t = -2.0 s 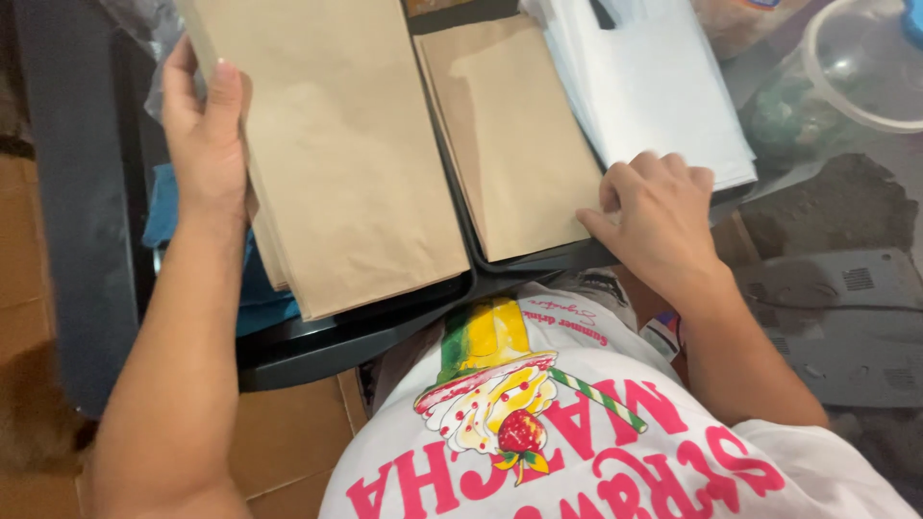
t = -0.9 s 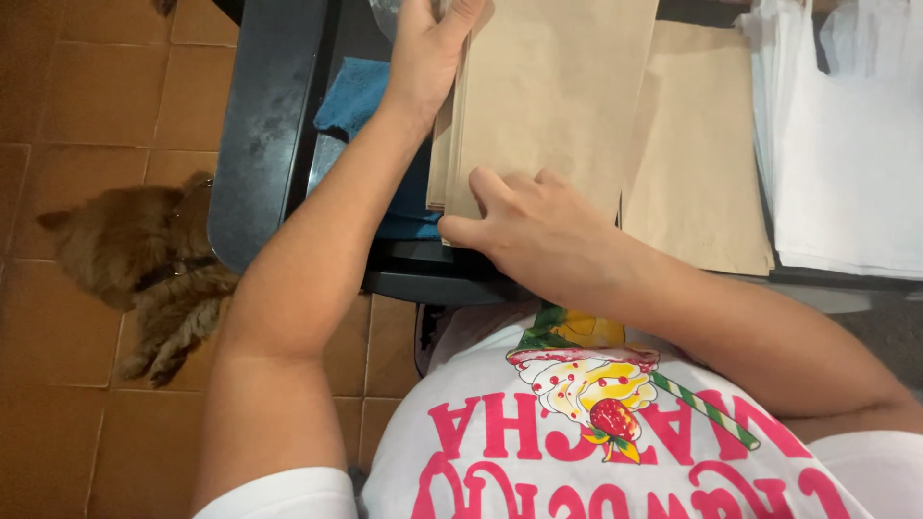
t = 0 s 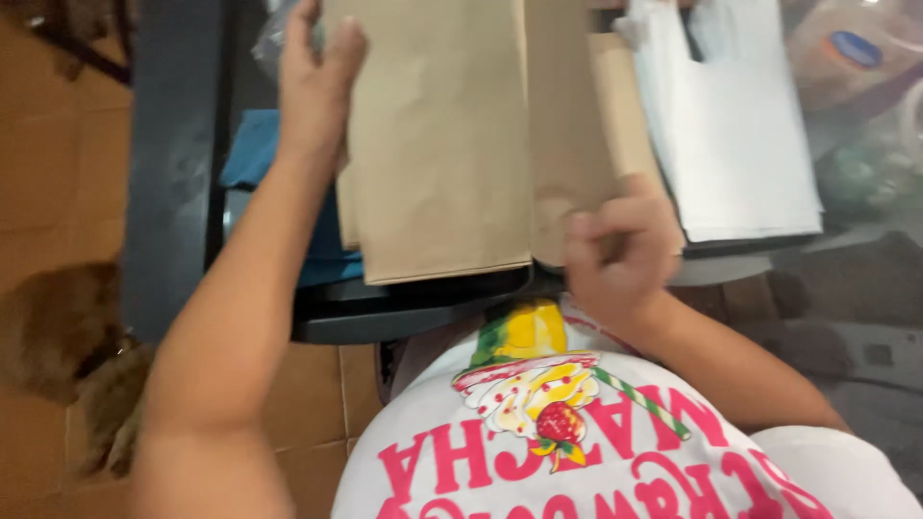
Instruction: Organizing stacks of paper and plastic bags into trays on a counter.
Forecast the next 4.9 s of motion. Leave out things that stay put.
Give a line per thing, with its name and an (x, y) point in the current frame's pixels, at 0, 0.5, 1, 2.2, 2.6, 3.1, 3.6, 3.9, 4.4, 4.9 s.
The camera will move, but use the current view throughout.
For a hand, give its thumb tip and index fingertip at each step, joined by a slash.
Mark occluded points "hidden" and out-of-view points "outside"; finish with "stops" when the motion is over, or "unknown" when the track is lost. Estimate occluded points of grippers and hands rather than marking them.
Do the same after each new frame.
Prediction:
stack of brown paper bags: (436, 130) (422, 111) (434, 137) (438, 131) (437, 130) (438, 128) (442, 126) (432, 170) (429, 174) (436, 141)
brown paper bag: (570, 115) (587, 137) (592, 144) stops
brown paper bag: (438, 130) (419, 114) (435, 138) (449, 128) (448, 127) (448, 125) (447, 125) (446, 92) (445, 98) (447, 108)
left hand: (353, 26)/outside (346, 27)/outside (346, 30)/outside (351, 34)/(350, 28) (350, 36)/(348, 19) (350, 36)/(342, 5) (352, 29)/outside (348, 28)/outside (347, 26)/outside (352, 28)/outside
right hand: (589, 211)/(603, 235) (638, 205)/(655, 207) (575, 220)/(580, 204) (442, 255)/(427, 257) (434, 263)/(422, 243) (459, 260)/(427, 256) (456, 248)/(422, 235) (491, 187)/(507, 196) (473, 223)/(503, 221) (461, 230)/(479, 218)

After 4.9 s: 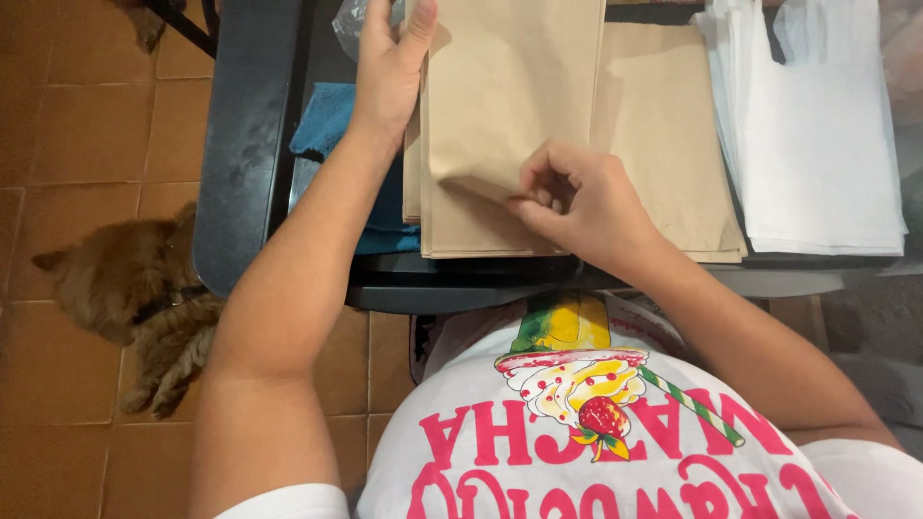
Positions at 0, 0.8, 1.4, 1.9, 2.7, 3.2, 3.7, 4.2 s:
stack of brown paper bags: (498, 123) (495, 118) (485, 86) (495, 116) (497, 111) (501, 111) (463, 142) (491, 116)
brown paper bag: (512, 89) (662, 86) (673, 136) (657, 141) (657, 141) (657, 141) (657, 141) hidden
brown paper bag: hidden (499, 122) (498, 86) (501, 116) (502, 111) (497, 110) (529, 87) (709, 107)
right hand: (513, 212)/(533, 201) (698, 145)/(728, 99) (723, 214)/(741, 189) (647, 214)/(655, 188) (497, 245)/(479, 223) (487, 235)/(434, 228) (548, 191)/(527, 181) (742, 185)/(764, 153)

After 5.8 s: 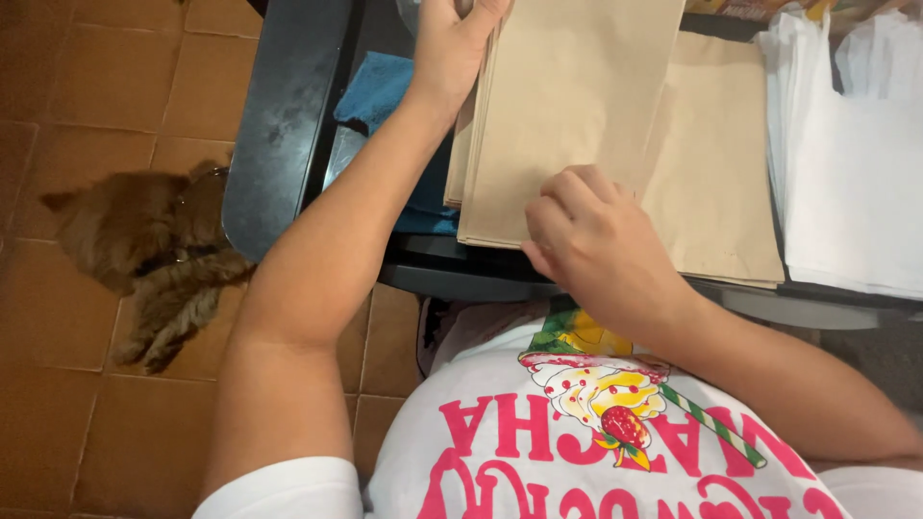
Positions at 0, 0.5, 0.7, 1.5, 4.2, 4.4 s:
brown paper bag: (568, 104) (572, 98) (581, 93) (784, 118) (716, 159) (716, 159)
right hand: (535, 230)/(549, 235) (545, 237)/(552, 242) (574, 230)/(574, 222) (802, 260)/(813, 260) (535, 250)/(541, 244) (540, 248)/(543, 245)

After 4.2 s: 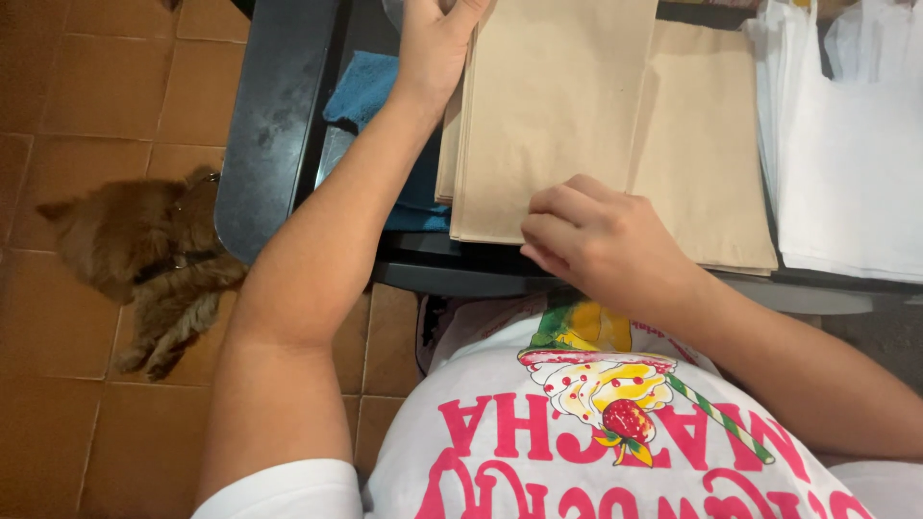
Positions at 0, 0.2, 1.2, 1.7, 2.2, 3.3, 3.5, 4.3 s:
stack of brown paper bags: (548, 98) (548, 98) (548, 97) (541, 105) (508, 142) (526, 93) (529, 87) (519, 83)
brown paper bag: (554, 98) (554, 98) (554, 97) (559, 90) (573, 65) (739, 130) (764, 116) (714, 138)
brown paper bag: hidden hidden hidden hidden (506, 157) (527, 94) (530, 89) (520, 86)
right hand: (524, 238)/(531, 233) (529, 237)/(533, 233) (542, 235)/(542, 239) (566, 217)/(560, 225) (591, 173)/(596, 162) (847, 222)/(861, 184) (855, 227)/(881, 171) (705, 255)/(770, 203)

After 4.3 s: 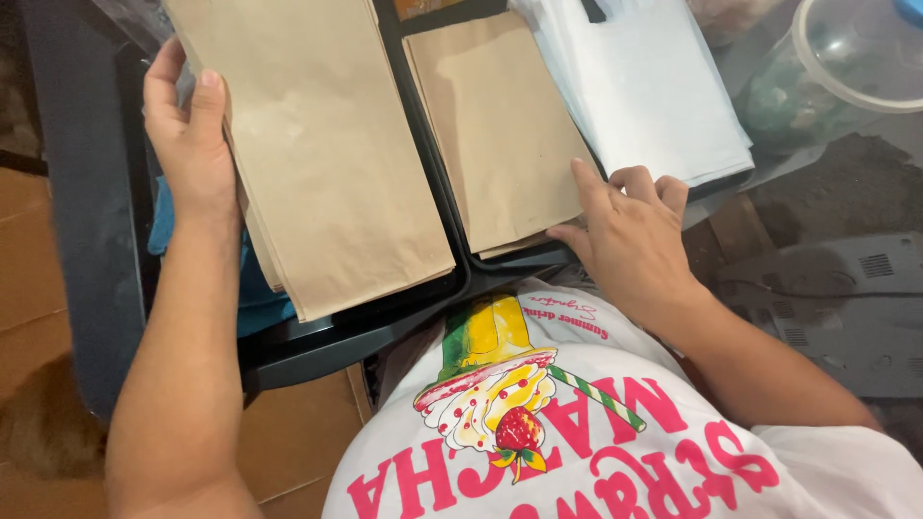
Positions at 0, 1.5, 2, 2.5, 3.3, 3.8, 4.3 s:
stack of brown paper bags: (317, 151) hidden hidden (312, 198) (324, 149) (337, 164) (342, 155)
brown paper bag: (502, 133) (473, 151) (473, 151) (473, 151) hidden hidden hidden
brown paper bag: (323, 151) hidden (337, 169) (375, 140) (498, 127) (484, 143) (484, 143)
brown paper bag: hidden hidden hidden (319, 203) (330, 149) (343, 163) (347, 153)
right hand: (550, 234)/(578, 168) (352, 304)/(354, 291) (370, 277)/(370, 264) (430, 215)/(448, 226) (573, 202)/(573, 142) (474, 240)/(471, 208) (361, 289)/(364, 281)

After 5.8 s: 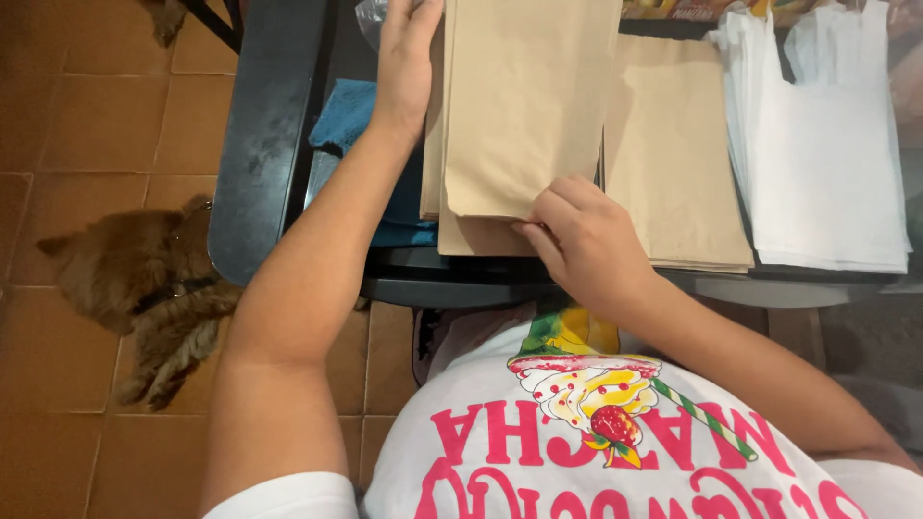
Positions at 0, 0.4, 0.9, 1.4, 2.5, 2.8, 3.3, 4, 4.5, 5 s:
stack of brown paper bags: (512, 123) (491, 134) (520, 114) (522, 95) (516, 112) (520, 107) (518, 111) (487, 154) (484, 138) (509, 95)
brown paper bag: (528, 98) (561, 86) (671, 95) (708, 130) (679, 148) (679, 148) (679, 148) (679, 148) (679, 148) hidden
brown paper bag: hidden (491, 149) (526, 115) (528, 96) (522, 113) (526, 107) (522, 111) (523, 94) (561, 89) (727, 119)
left hand: outside outside (475, 36)/outside (486, 23)/outside (481, 35)/outside (470, 25)/outside (458, 17)/outside outside (459, 27)/outside (463, 18)/outside
right hand: (525, 221)/(542, 229) (570, 209)/(606, 228) (663, 200)/(675, 214) (727, 216)/(709, 210) (685, 240)/(705, 224) (508, 263)/(522, 226) (494, 234)/(510, 225) (546, 211)/(550, 208) (572, 206)/(594, 203) (783, 246)/(810, 228)

